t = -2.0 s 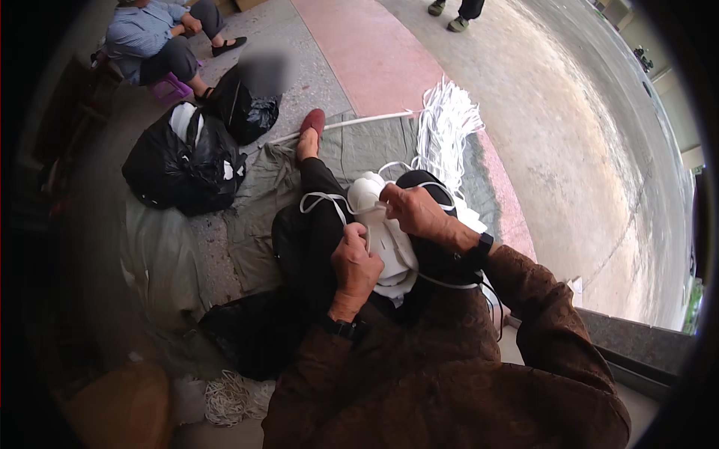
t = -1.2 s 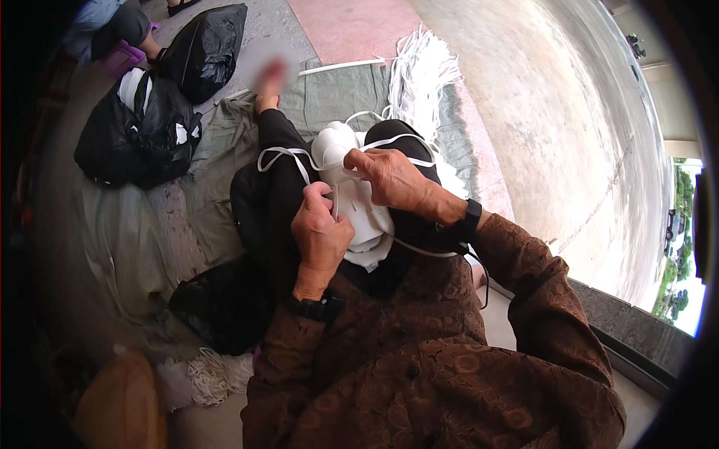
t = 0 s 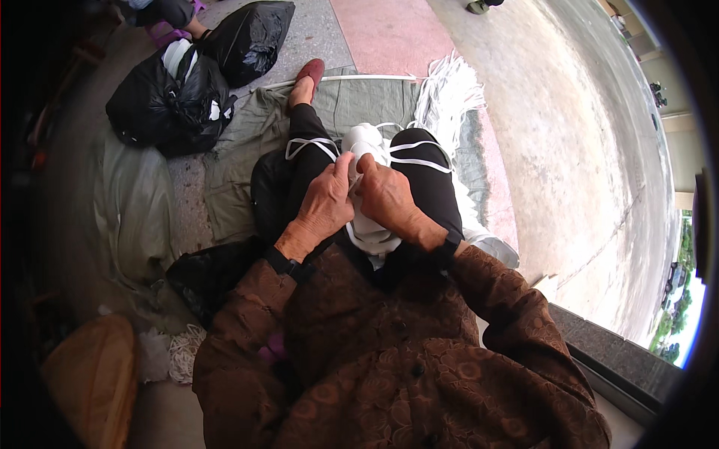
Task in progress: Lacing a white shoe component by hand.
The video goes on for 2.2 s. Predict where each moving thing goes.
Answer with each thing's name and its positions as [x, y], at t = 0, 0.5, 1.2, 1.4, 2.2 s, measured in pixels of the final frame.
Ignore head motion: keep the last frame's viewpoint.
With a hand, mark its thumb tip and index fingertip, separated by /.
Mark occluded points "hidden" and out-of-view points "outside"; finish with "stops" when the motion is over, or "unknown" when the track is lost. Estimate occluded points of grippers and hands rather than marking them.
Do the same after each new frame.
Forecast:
flat white shoelace: [348, 157] [360, 167] [379, 163] [376, 168] [387, 163]
left hand: [348, 190]/[352, 153] [352, 186]/[349, 162] [381, 185]/[361, 177] [382, 189]/[366, 182] [362, 200]/[352, 195]
right hand: [359, 189]/[362, 168] [369, 215]/[369, 190] [385, 189]/[385, 175] [391, 196]/[389, 188] [387, 200]/[384, 183]

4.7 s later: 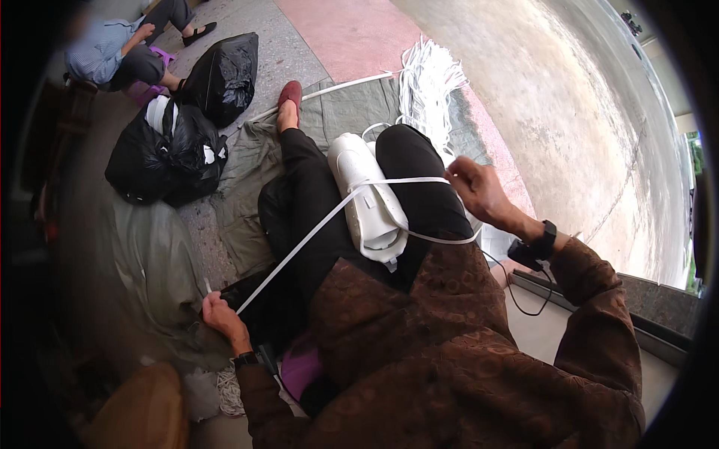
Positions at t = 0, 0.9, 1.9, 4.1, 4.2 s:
white shoe upper: [367, 198] [370, 187] [371, 189] [381, 198] [383, 199]
left hand: [217, 284]/[223, 283] [344, 205]/[343, 207] [346, 195]/[344, 198] [365, 199]/[361, 197] [365, 202]/[361, 200]
right hand: [458, 173]/[458, 173] [392, 180]/[392, 177] [393, 177]/[396, 175] [376, 196]/[374, 189] [377, 195]/[373, 188]

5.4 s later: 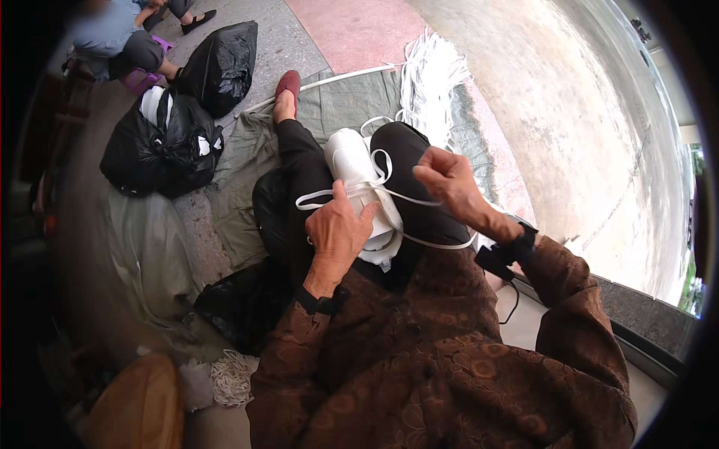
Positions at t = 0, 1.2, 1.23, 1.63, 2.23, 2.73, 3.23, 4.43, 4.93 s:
flat white shoelace: [373, 185] [354, 195] [354, 195] [353, 194] [345, 201] [357, 192] [359, 190] [354, 193] [342, 192]
left hand: [368, 199]/[338, 188] [350, 206]/[344, 194] [350, 206]/[343, 197] [301, 226]/[296, 233] [171, 263]/[176, 263] [332, 208]/[331, 209] [335, 206]/[329, 208] [344, 219]/[336, 199] [373, 234]/[387, 229]
right hand: [416, 169]/[424, 180] [377, 181]/[375, 167] [382, 178]/[382, 165] [394, 200]/[397, 193] [384, 181]/[385, 175] [380, 187]/[380, 180] [380, 187]/[380, 179] [391, 198]/[382, 190] [384, 194]/[378, 191]

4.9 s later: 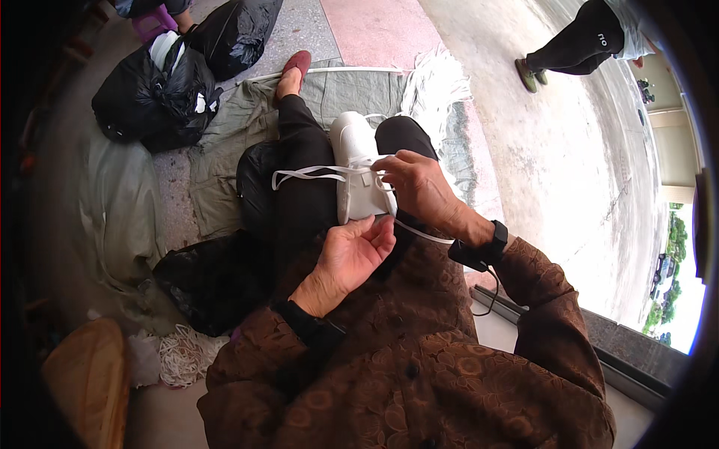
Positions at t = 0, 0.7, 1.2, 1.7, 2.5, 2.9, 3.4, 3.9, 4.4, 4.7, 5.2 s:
flat white shoelace: [346, 171] [343, 172] [337, 173] [349, 179] [352, 175] [370, 176] [308, 193] [345, 187] [344, 183] [343, 180] [349, 182]
left hand: [369, 217]/[381, 216] [345, 205]/[360, 220] [331, 204]/[347, 208] [317, 207]/[321, 215] [341, 208]/[340, 173] [355, 206]/[356, 160] [109, 221]/[114, 216] [340, 181]/[339, 181] [341, 189]/[339, 185] [344, 182]/[342, 180] [349, 185]/[348, 183]
right hand: [387, 181]/[382, 176] [363, 188]/[367, 178] [344, 232]/[334, 220] [384, 182]/[371, 172] [423, 148]/[420, 134] [409, 177]/[406, 146] [375, 233]/[374, 236] [365, 209]/[365, 218] stops

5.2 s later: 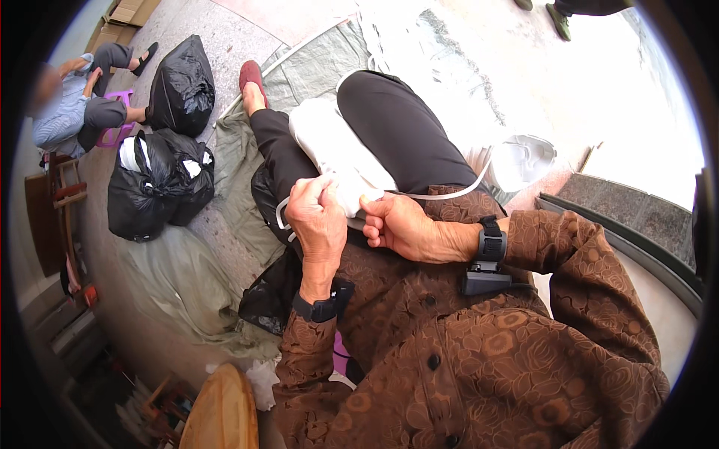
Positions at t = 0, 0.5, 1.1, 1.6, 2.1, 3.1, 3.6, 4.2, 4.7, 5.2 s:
flat white shoelace: [328, 178] [336, 175] [331, 172] [349, 163] [329, 183] [343, 171] [342, 160] [343, 169] [339, 172] [335, 172]
left hand: [329, 181]/[328, 179] [341, 177]/[316, 159] [344, 184]/[320, 158] [312, 210]/[300, 199] [209, 301]/[213, 303] [329, 192]/[323, 195] [330, 181]/[327, 185] [339, 202]/[322, 191] [340, 205]/[324, 189] [332, 196]/[313, 183]
right hand: [359, 199]/[363, 206] [357, 166]/[355, 151] [356, 166]/[354, 153] [529, 32]/[531, 35] [508, 11]/[506, 21] [457, 6]/[462, 13] [413, 98]/[407, 94] [373, 152]/[371, 150] [372, 169]/[369, 157] [376, 155]/[371, 149]

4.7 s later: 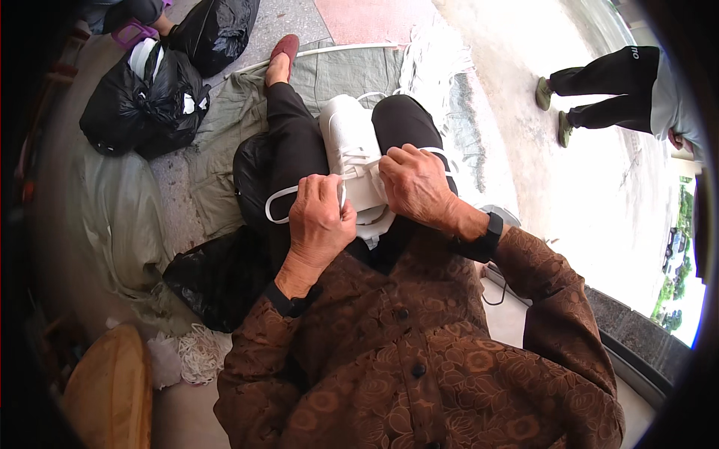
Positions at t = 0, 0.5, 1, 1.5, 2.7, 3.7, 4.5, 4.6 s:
flat white shoelace: [356, 169] [353, 168] [342, 172] [343, 171] [330, 180] [356, 178] [343, 175] [343, 176]
left hand: [342, 199]/[339, 178] [338, 189]/[329, 168] [336, 193]/[319, 169] [365, 216]/[361, 211] [118, 213]/[123, 222] [337, 193]/[333, 189] [335, 191]/[321, 170] [334, 192]/[321, 170]
right hand: [383, 181]/[388, 170] [394, 171]/[393, 164] [354, 196]/[357, 185] [326, 164]/[330, 166] [390, 184]/[385, 176] [382, 181]/[388, 180] [374, 195]/[375, 182] [371, 198]/[372, 185]

